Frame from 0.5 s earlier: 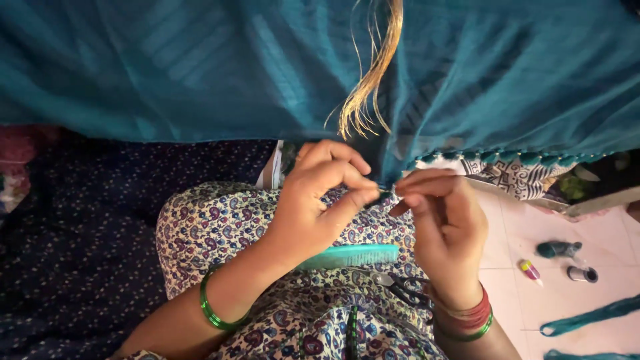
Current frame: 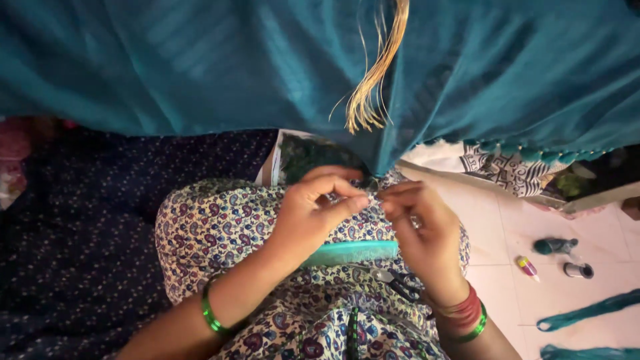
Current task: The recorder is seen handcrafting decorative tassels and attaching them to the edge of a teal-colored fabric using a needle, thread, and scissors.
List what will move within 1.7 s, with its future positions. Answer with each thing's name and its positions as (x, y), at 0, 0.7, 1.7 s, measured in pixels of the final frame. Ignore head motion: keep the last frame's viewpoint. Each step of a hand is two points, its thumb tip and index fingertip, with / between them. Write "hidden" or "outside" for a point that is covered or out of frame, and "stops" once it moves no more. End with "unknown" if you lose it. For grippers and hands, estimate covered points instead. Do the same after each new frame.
black-handled scissors: (396, 283) (398, 288) (428, 245)
left hand: (362, 199)/(360, 196) (356, 169)/(349, 174) (358, 161)/(355, 152)
right hand: (392, 203)/(391, 203) (430, 329)/(434, 299) (442, 298)/(460, 289)

